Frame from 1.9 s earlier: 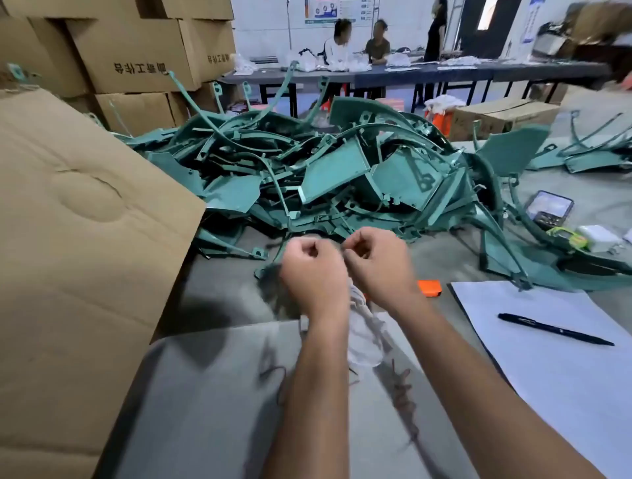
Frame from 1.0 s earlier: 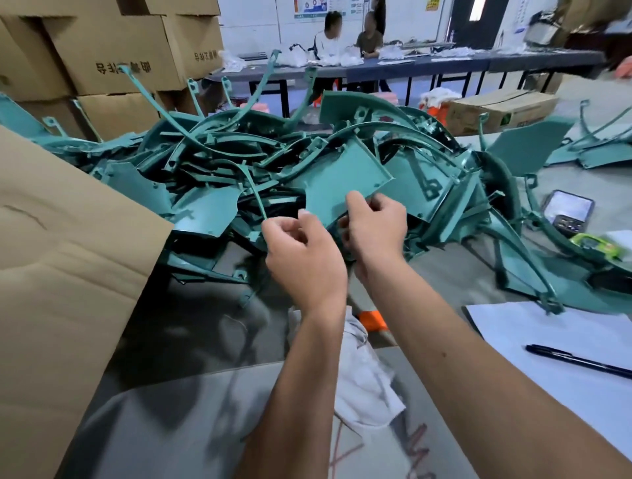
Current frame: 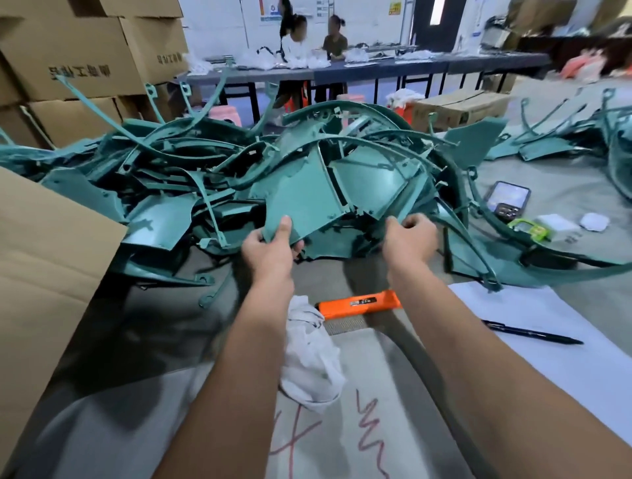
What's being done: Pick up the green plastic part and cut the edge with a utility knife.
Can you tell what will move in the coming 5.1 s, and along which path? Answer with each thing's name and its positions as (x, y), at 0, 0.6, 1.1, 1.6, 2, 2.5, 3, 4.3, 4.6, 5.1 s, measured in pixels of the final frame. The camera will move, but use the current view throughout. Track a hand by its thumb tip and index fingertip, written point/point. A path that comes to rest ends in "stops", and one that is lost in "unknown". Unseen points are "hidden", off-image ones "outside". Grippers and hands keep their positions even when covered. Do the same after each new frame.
green plastic part with curved arm: (411, 200) (350, 252) (219, 228) (251, 255) (289, 255) (303, 265) (300, 262) (278, 268) (293, 269) (291, 269)
orange utility knife: (351, 306) (351, 306) (342, 308) (398, 250) (373, 253) (349, 265) (379, 246) (416, 241) (377, 247) (361, 257)
green plastic part with curved arm: (304, 196) (272, 207) stops
left hand: (288, 221)/(282, 231) (299, 239)/(302, 235) (180, 240)/(176, 230) (208, 261)/(227, 256) (263, 279)/(280, 290) (280, 288)/(299, 292) (279, 293)/(300, 294) (256, 298)/(277, 302) (275, 302)/(287, 304) (274, 305)/(289, 303)
right hand: (390, 220)/(401, 229) (328, 299)/(345, 315) (351, 277)/(353, 300) (385, 253)/(386, 262) (372, 259)/(363, 279) (341, 270)/(349, 289) (368, 254)/(371, 267) (398, 249)/(398, 255) (360, 259)/(359, 266) (348, 268)/(349, 277)

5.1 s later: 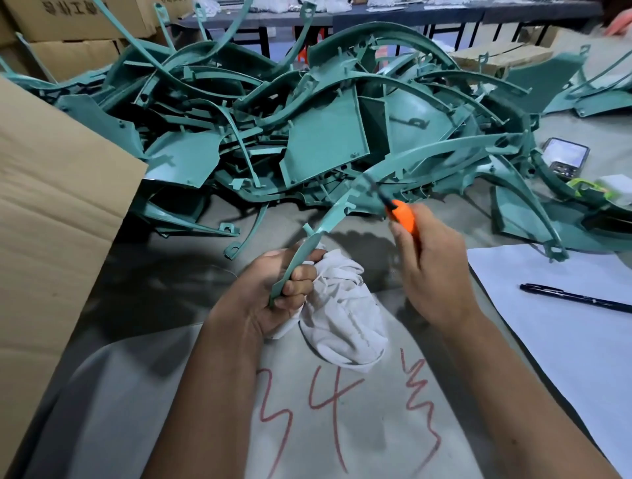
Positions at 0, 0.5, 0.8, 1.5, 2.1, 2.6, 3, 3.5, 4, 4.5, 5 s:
green plastic part with curved arm: (331, 217) (313, 222) (308, 212) (319, 202) (323, 197) (310, 188) (307, 193) (309, 198) (346, 184) (336, 212) (304, 162)
orange utility knife: (401, 212) (404, 211) (365, 237) (364, 233) (387, 223) (349, 257) (401, 222) (384, 230) (416, 219) (442, 214) (369, 255)
left hand: (308, 258)/(325, 256) (310, 262)/(325, 255) (306, 258)/(328, 251) (298, 235)/(317, 236) (292, 221)/(310, 235) (279, 212)/(294, 224) (274, 220)/(287, 235) (273, 219)/(288, 231) (309, 211)/(304, 188) (333, 231)/(331, 208) (297, 174)/(273, 162)
right hand: (397, 219)/(396, 229) (398, 219)/(405, 233) (360, 245)/(362, 240) (362, 233)/(367, 248) (382, 223)/(387, 243) (339, 258)/(350, 267) (390, 220)/(402, 241) (379, 227)/(385, 240) (371, 225)/(392, 236) (403, 214)/(409, 202) (347, 252)/(369, 269)

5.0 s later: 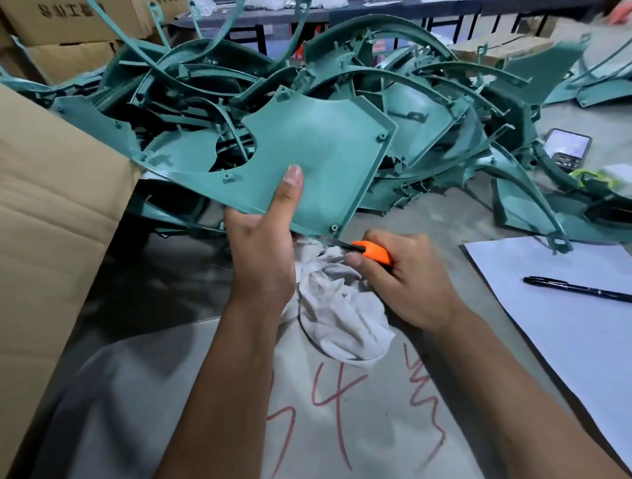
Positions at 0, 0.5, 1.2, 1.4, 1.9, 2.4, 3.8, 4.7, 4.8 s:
green plastic part with curved arm: (301, 158) (292, 172) (300, 176) (294, 176) (283, 185) (283, 187) (375, 239) (308, 203) (305, 202)
orange utility knife: (369, 251) (387, 244) (406, 230) (423, 218) (410, 201) (408, 202) (439, 211) (382, 232) (381, 240)
left hand: (294, 171)/(270, 158) (284, 176)/(268, 167) (291, 184)/(286, 170) (286, 187)/(272, 164) (293, 212)/(272, 189) (294, 212)/(279, 188) (361, 230)/(356, 241) (295, 205)/(294, 211) (291, 203)/(292, 209)
right hand: (347, 249)/(369, 265) (364, 234)/(380, 256) (386, 219)/(402, 251) (400, 207)/(419, 246) (408, 204)/(403, 201) (404, 206)/(398, 211) (416, 196)/(415, 229) (372, 233)/(390, 259) (364, 242)/(390, 268)

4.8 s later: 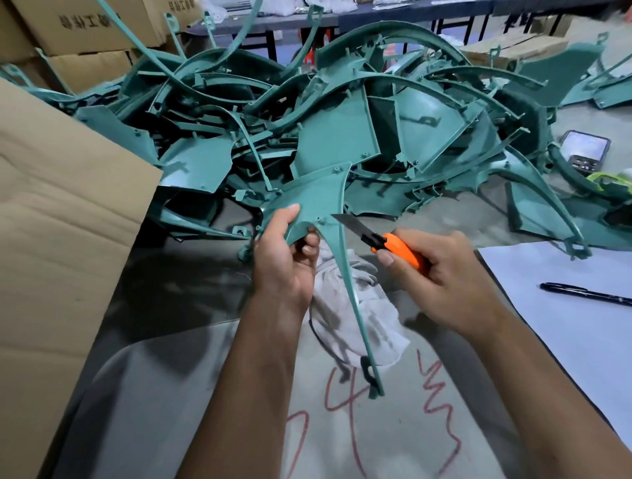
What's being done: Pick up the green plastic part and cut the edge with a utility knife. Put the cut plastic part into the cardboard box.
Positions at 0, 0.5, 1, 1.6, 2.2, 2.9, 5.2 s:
green plastic part with curved arm: (318, 207) (315, 199) (302, 194) (319, 190) (357, 199) (341, 213) (399, 186)
orange utility knife: (394, 246) (392, 280) (397, 317) (484, 242) (522, 238) (440, 217) (439, 265)
left hand: (304, 209)/(305, 214) (300, 202)/(306, 210) (290, 198)/(294, 207) (309, 195)/(323, 196) (328, 210)/(286, 176) (323, 227)/(327, 218) (382, 195)/(381, 184)
right hand: (377, 248)/(404, 274) (375, 289)/(388, 309) (386, 332)/(364, 319) (414, 234)/(434, 165) (541, 176)/(516, 174) (424, 215)/(431, 235) (441, 199)/(440, 203)

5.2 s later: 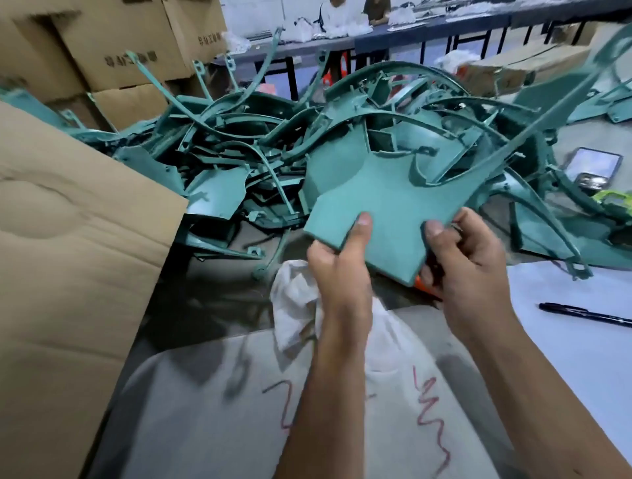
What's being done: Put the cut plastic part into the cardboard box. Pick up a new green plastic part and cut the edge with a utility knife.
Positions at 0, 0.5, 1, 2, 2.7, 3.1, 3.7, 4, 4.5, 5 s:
green plastic part with curved arm: (390, 212) (422, 20) outside hidden hidden hidden hidden hidden hidden hidden
orange utility knife: (425, 286) (425, 286) (425, 286) (425, 286) (425, 286) (425, 286) (425, 286) (425, 286) (414, 284) (376, 254)
green plastic part with curved arm: (336, 160) (336, 160) (336, 160) (336, 160) (336, 160) (336, 160) (385, 161) (362, 210) (340, 236) (308, 235)
right hand: (430, 224)/(428, 228) (409, 51)/(429, 68) outside outside (387, 252)/(388, 251) (375, 198)/(394, 185) (443, 158)/(446, 176) (405, 226)/(394, 228) (389, 289)/(408, 275) (386, 239)/(379, 248)

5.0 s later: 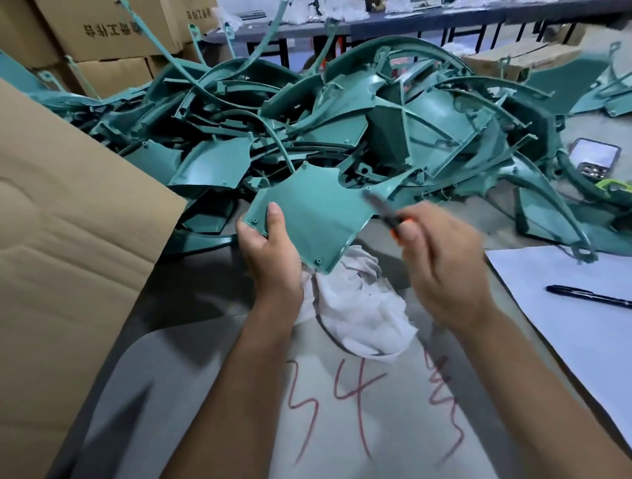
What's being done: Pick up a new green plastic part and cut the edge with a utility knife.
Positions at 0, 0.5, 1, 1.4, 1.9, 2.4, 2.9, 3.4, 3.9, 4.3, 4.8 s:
orange utility knife: (398, 227) (410, 220) (392, 229) (459, 204) (360, 261) (407, 231) (490, 208) (460, 203) (420, 222) (411, 235) (456, 236)
green plastic part with curved arm: (316, 212) (318, 212) (321, 218) (319, 224) (303, 216) (319, 222) (318, 223) (330, 220) (324, 228) (336, 242) (325, 254)
left hand: (269, 201)/(255, 211) (274, 213)/(276, 215) (286, 220)/(290, 219) (286, 222)/(291, 220) (273, 218)/(274, 219) (290, 224)/(298, 226) (279, 216)/(290, 209) (291, 217)/(280, 198) (305, 234)/(298, 234) (305, 242)/(312, 243) (296, 242)/(303, 248)
right hand: (406, 214)/(395, 225) (399, 213)/(404, 235) (384, 224)/(389, 239) (470, 191)/(453, 217) (340, 259)/(350, 264) (389, 222)/(404, 247) (481, 184)/(459, 215) (454, 198)/(456, 199) (409, 219)/(411, 231) (407, 230)/(414, 244) (460, 237)/(458, 240)

